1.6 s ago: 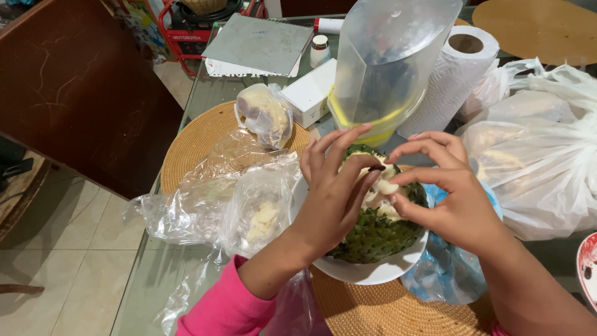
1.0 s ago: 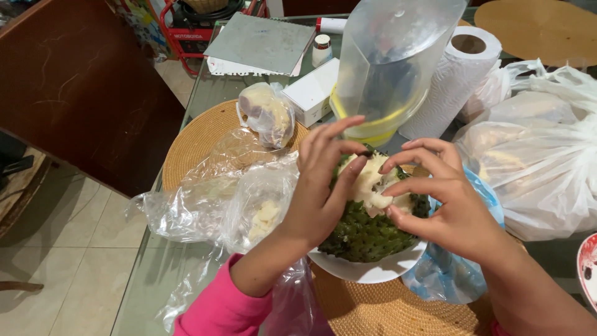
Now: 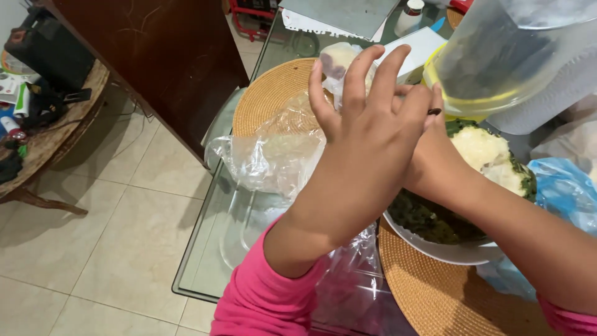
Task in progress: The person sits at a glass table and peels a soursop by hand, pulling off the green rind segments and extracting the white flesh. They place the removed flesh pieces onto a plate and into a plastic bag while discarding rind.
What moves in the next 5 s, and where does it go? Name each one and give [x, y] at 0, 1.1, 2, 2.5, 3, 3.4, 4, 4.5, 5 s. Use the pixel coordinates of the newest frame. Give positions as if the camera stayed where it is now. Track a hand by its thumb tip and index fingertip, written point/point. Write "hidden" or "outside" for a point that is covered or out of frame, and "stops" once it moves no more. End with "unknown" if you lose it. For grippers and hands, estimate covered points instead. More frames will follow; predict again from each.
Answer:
dark soursop seed: [434, 112] outside outside hidden hidden hidden hidden hidden hidden
white soursop flesh piece: hidden hidden hidden hidden hidden hidden [490, 157] [535, 144] [537, 136]
left hand: [414, 128]/[422, 95] outside outside outside [481, 164]/[486, 143] [453, 151]/[480, 128] [464, 158]/[485, 137] [528, 157]/[522, 139] [525, 148]/[525, 133]
right hand: [368, 157]/[360, 115] outside outside outside [547, 191]/[549, 172] [492, 165]/[495, 150] [492, 168]/[505, 153] [532, 161]/[540, 147] [521, 158]/[524, 136]

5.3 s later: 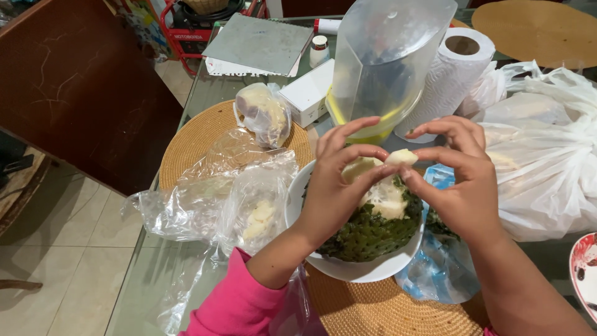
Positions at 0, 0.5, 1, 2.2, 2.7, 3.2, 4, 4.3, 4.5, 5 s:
white soursop flesh piece: [401, 158] [403, 162] [412, 159] [412, 154] [411, 162] [410, 164] [411, 173] [422, 174] [441, 177] [557, 247]
dark soursop seed: hidden hidden hidden [404, 156] [393, 162] [385, 158] [365, 145] [377, 155] hidden hidden
left hand: [392, 174]/[388, 160] [397, 175]/[394, 165] [404, 182]/[396, 171] [393, 167]/[385, 147] [395, 171]/[389, 158] [386, 167]/[386, 157] [367, 152]/[373, 142] [380, 164]/[382, 152] [398, 180]/[402, 166] [477, 276]/[491, 263]
right hand: [403, 175]/[405, 157] [409, 172]/[413, 157] [424, 153]/[421, 143] [410, 169]/[415, 154] [407, 176]/[407, 163] [409, 175]/[412, 161] [410, 188]/[413, 172] [424, 185]/[428, 171] [444, 186]/[449, 168] [554, 255]/[573, 242]

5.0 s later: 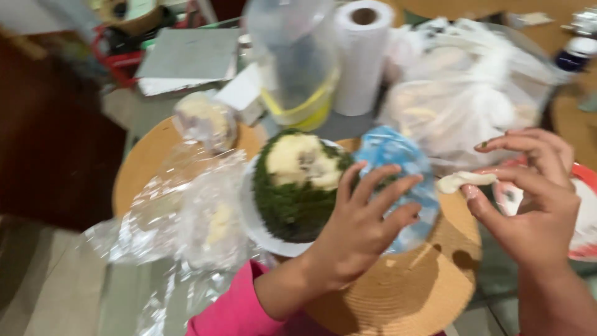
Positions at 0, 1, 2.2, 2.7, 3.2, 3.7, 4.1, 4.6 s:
white soursop flesh piece: [465, 181] [585, 229] [301, 253] hidden hidden hidden hidden hidden
left hand: [406, 223]/[414, 208] [537, 211]/[554, 199] [325, 325]/[324, 306] [302, 328]/[290, 303] [260, 277]/[250, 241] [271, 189]/[268, 162] [279, 208]/[277, 158] [282, 198]/[279, 157]
right hand: [464, 189]/[474, 174] [580, 238]/outside [317, 258]/[309, 244] [225, 230]/[223, 204] [330, 155]/[325, 132] [311, 186]/[320, 171] [307, 182]/[316, 170] [314, 180]/[320, 169]

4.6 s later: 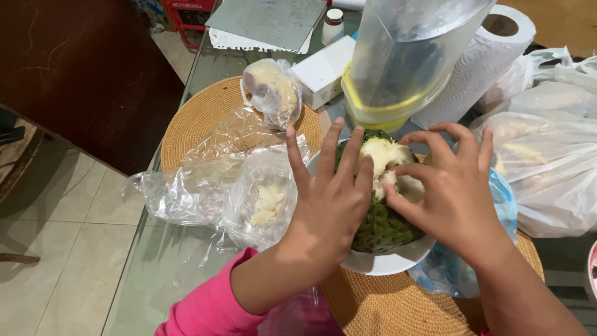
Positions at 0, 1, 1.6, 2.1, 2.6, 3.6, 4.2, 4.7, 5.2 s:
white soursop flesh piece: [391, 177] [463, 252] hidden hidden hidden hidden hidden hidden hidden
white soursop flesh piece: hidden hidden hidden hidden hidden [414, 170] [401, 168] stops
left hand: [353, 200]/[363, 155] [352, 187]/[374, 155] [371, 185]/[375, 164] [371, 180]/[371, 162] [372, 177]/[372, 160] [395, 192]/[400, 168] [395, 178]/[390, 164] [398, 177]/[392, 161] [398, 179]/[391, 167]
right hand: [390, 189]/[399, 178] [475, 261]/[455, 248] [439, 329]/[438, 329] [395, 178]/[399, 160] [391, 177]/[398, 162] [423, 181]/[425, 169] [415, 180]/[416, 168] [409, 182]/[409, 169] [408, 181]/[410, 162]

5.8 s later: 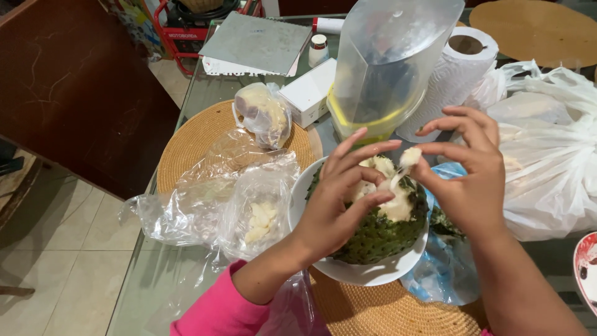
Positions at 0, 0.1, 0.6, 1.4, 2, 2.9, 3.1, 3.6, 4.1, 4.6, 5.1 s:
white soursop flesh piece: [409, 159] [411, 161] [404, 164] [393, 174] [413, 167] hidden hidden hidden hidden hidden hidden
left hand: [388, 198]/[378, 192] [383, 191]/[372, 184] [380, 184]/[373, 164] [375, 181]/[373, 172] [372, 182]/[377, 175] [286, 185]/[276, 157] [276, 179]/[274, 157] [327, 212]/[328, 184] [527, 321]/[531, 289] outside [580, 319]/[596, 276]
right hand: [418, 161]/[415, 147] [417, 164]/[416, 152] [410, 170]/[408, 160] [401, 184]/[402, 176] [422, 171]/[420, 165] [312, 213]/[306, 197] [303, 227]/[295, 201] [371, 239]/[365, 220] [550, 329]/[557, 301] outside outside

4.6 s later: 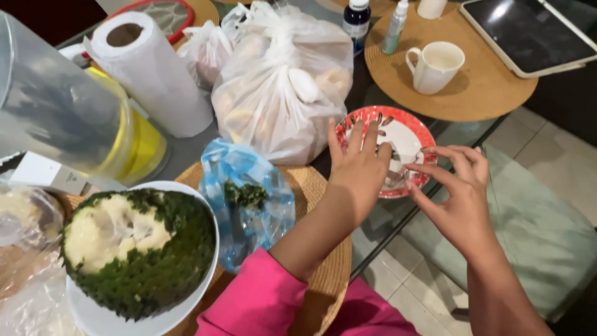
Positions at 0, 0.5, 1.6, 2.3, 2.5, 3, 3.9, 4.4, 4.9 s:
white soursop flesh piece: hidden hidden hidden hidden [143, 224] [147, 198] [116, 197] [118, 204] [125, 204]
left hand: [375, 166]/[380, 147] [346, 211]/[338, 170] [118, 272]/[88, 245] [120, 263]/[98, 231] [124, 265]/[111, 228] [141, 233]/[124, 219] [115, 218]/[109, 213] [116, 226]/[110, 221] [118, 231]/[115, 230]
right hand: [411, 187]/[410, 168] [366, 175]/[361, 154] [159, 236]/[149, 225] [156, 235]/[147, 225] [155, 230]/[142, 219] [161, 200]/[146, 189] [142, 210]/[133, 197] [148, 207]/[127, 196] [149, 191]/[132, 182]

